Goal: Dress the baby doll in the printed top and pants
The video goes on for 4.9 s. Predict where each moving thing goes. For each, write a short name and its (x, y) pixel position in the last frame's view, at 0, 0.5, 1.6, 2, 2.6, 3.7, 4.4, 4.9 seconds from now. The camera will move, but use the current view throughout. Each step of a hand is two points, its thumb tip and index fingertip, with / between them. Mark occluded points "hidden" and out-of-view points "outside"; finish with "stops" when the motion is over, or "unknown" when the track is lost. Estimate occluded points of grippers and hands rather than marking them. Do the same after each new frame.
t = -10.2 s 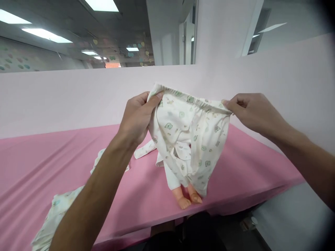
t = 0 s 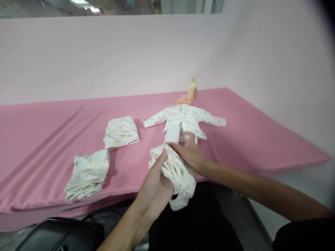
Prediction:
white printed baby pants: (175, 174) (176, 173) (170, 167) (172, 169) (175, 174) (178, 174) (188, 170) (187, 168)
left hand: (169, 152)/(177, 145) (168, 147)/(180, 146) (170, 151)/(179, 147) (171, 154)/(178, 147) (175, 159)/(181, 163) (156, 156)/(156, 160) (176, 176)/(185, 168) (173, 175)/(175, 170)
right hand: (170, 144)/(184, 132) (171, 155)/(177, 158) (172, 175)/(168, 166) (176, 173)/(171, 170) (175, 165)/(174, 162) (186, 164)/(182, 152) (187, 148)/(179, 142) (186, 149)/(178, 141)

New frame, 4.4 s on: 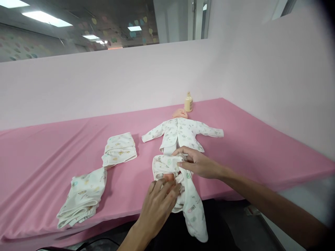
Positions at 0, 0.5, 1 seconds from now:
white printed baby pants: (183, 188) (183, 186) (187, 198)
left hand: (173, 195)/(182, 186) (170, 194)/(172, 189) (163, 177)/(155, 163)
right hand: (180, 165)/(173, 158) (179, 166)/(172, 157) (159, 172)/(152, 163)

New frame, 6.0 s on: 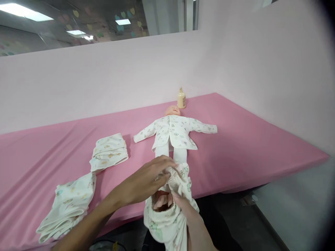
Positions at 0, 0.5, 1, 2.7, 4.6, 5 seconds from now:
white printed baby pants: (173, 206) (174, 206) (174, 208) (186, 195) (187, 187) (187, 183)
left hand: (171, 174)/(179, 168) (178, 170)/(179, 173) (190, 161)/(182, 157) unknown
right hand: (175, 191)/(167, 205) (170, 201)/(162, 200) unknown

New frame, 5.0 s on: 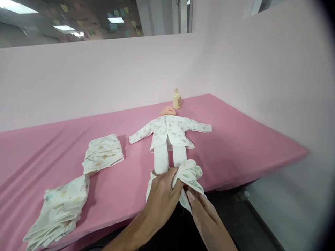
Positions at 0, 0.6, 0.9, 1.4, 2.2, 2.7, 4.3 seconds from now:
white printed baby pants: (183, 181) (180, 179) (180, 179) (179, 183) (172, 185) (172, 184) (177, 165)
left hand: (180, 175)/(186, 176) (172, 174)/(178, 169) (172, 176)/(177, 170) (175, 188)/(181, 166) (153, 179)/(156, 173) (150, 174)/(148, 175) (148, 140)/(150, 143)
right hand: (192, 194)/(184, 181) (185, 189)/(176, 177) (191, 197)/(181, 182) (185, 192)/(183, 164) (198, 160)/(192, 162) (193, 165)/(198, 167) (190, 135)/(192, 140)

